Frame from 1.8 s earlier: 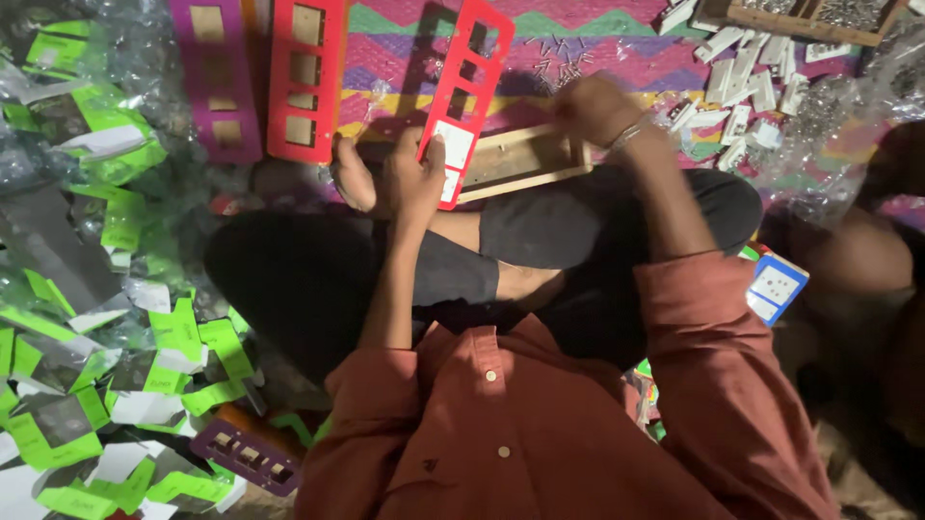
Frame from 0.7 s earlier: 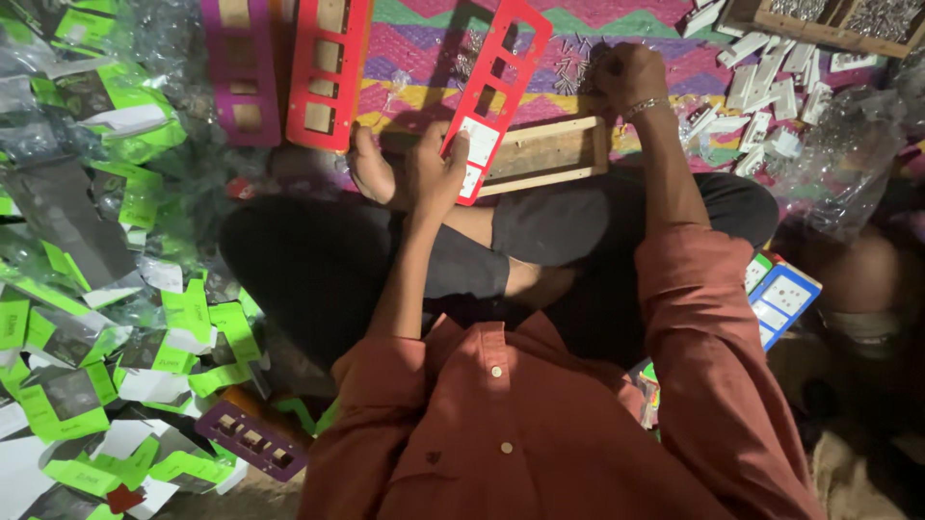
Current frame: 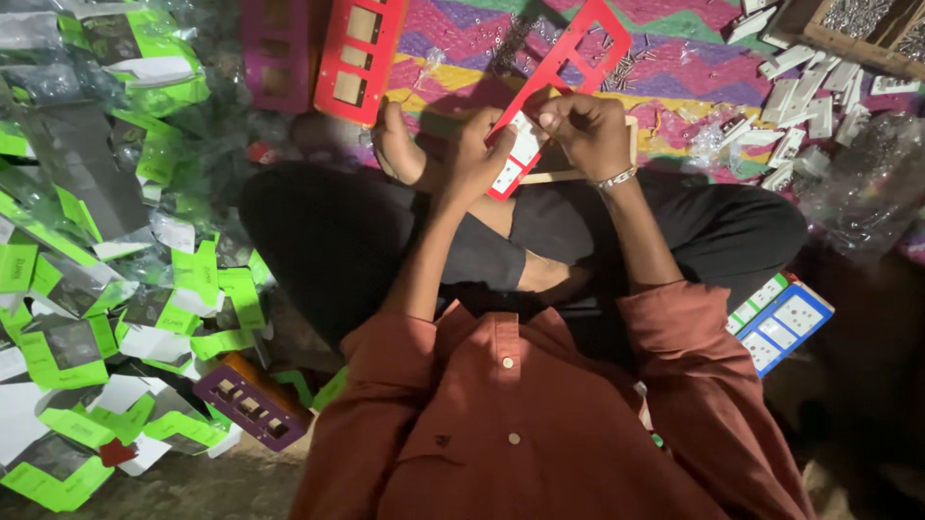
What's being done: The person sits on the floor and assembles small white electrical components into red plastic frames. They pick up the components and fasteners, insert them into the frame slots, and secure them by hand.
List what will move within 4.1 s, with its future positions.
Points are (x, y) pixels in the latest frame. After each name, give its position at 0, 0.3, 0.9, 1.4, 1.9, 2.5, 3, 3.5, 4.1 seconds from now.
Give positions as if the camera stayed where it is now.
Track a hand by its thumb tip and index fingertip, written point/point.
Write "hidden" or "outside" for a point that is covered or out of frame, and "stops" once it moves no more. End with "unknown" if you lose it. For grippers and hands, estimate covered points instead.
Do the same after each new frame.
red plastic frame with white sockets: (551, 94) (555, 97) (551, 97) (553, 100) (513, 70) (508, 54) (471, 82) (460, 106) (469, 109)
left hand: (511, 128)/(510, 122) (516, 130)/(512, 124) (519, 126)/(512, 120) (513, 129)/(508, 124) (475, 105)/(480, 108) (467, 104)/(468, 101) (454, 119)/(475, 118) (458, 146)/(483, 144) (470, 152)/(492, 158)
right hand: (543, 113)/(542, 115) (527, 125)/(529, 116) (517, 125)/(527, 120) (524, 125)/(530, 124) (614, 64)/(604, 86) (519, 65)/(527, 58) (529, 62)/(535, 42) (506, 135)/(507, 130) (497, 147)/(494, 141)

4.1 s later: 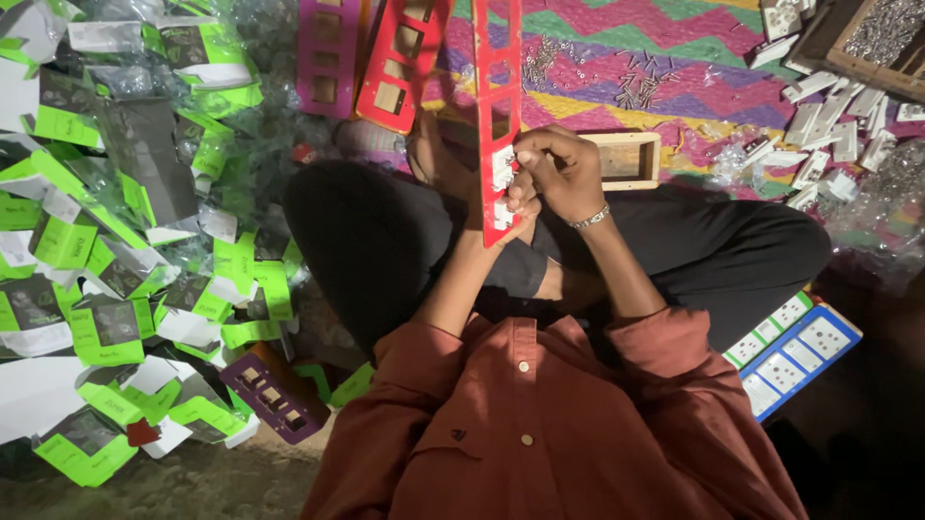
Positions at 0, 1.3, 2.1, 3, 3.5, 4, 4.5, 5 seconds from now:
right hand: (525, 152)/(521, 147) (527, 160)/(531, 147) (525, 160)/(524, 145) (522, 166)/(522, 148) (524, 162)/(531, 159) (534, 160)/(529, 155) stops

